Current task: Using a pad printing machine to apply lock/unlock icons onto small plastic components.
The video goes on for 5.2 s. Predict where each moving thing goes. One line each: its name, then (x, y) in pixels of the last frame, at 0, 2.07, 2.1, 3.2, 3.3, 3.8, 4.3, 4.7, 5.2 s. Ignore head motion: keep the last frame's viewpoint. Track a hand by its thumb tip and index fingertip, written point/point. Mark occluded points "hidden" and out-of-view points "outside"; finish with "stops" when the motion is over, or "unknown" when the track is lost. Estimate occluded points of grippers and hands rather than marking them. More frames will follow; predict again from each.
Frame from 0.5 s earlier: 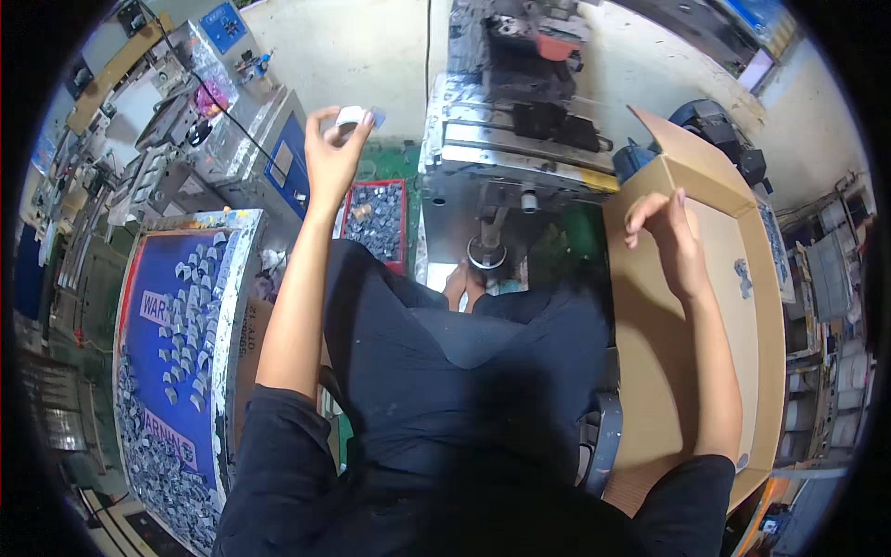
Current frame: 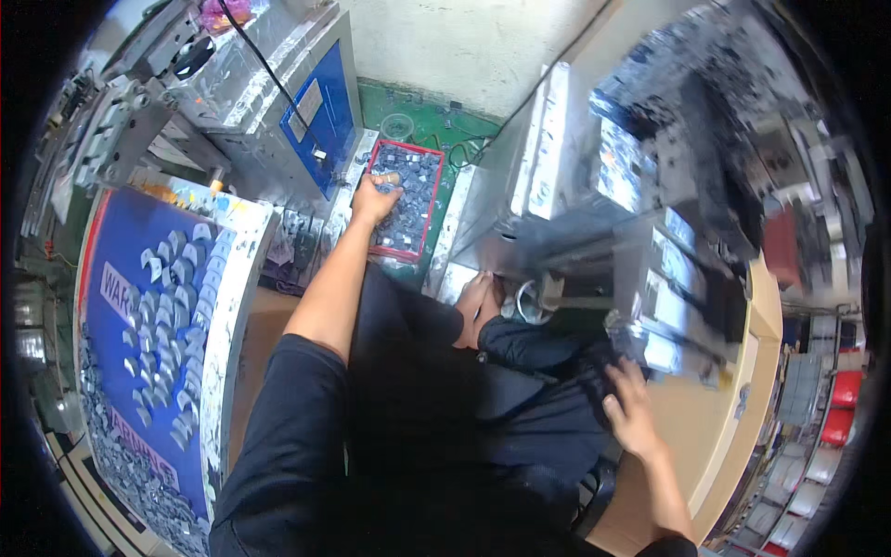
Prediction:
small grey plastic cap with lock icon: (387, 185) outside outside (731, 270) (728, 272) (734, 279) hidden hidden hidden
small grey plastic cap: hidden hidden hidden hidden hidden hidden (709, 398) (750, 378) (770, 300)
left hand: (401, 191)/(374, 182) outside outside (732, 309)/(733, 250) (728, 311)/(726, 252) (728, 296)/(728, 251) (718, 288)/(716, 210) (714, 295)/(715, 207) (721, 301)/(721, 226)
right hand: (608, 402)/(610, 375) (525, 369)/(530, 370) (525, 369)/(529, 370) (727, 281)/(736, 257) (726, 283)/(736, 260) (750, 312)/(750, 289) (708, 406)/(715, 397) (742, 385)/(752, 374) (764, 314)/(772, 296)

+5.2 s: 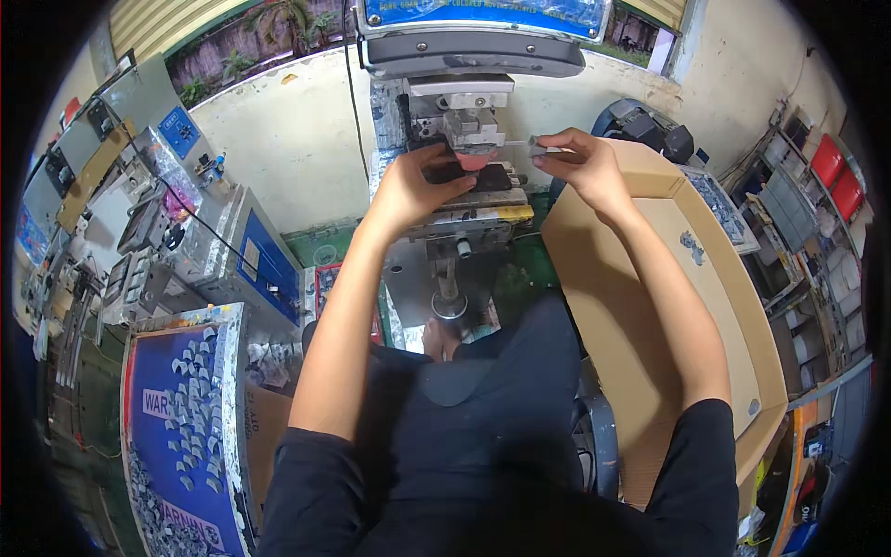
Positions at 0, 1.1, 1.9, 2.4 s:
small grey plastic cap with lock icon: hidden (410, 213) (294, 337) (293, 373)
small grey plastic cap: (537, 149) (481, 164) hidden hidden
left hand: (473, 183)/(450, 152) (404, 232)/(397, 190) (278, 357)/(297, 295) (274, 399)/(295, 323)
right hand: (541, 160)/(540, 146) (486, 175)/(487, 164) (482, 176)/(485, 165) (480, 189)/(482, 164)

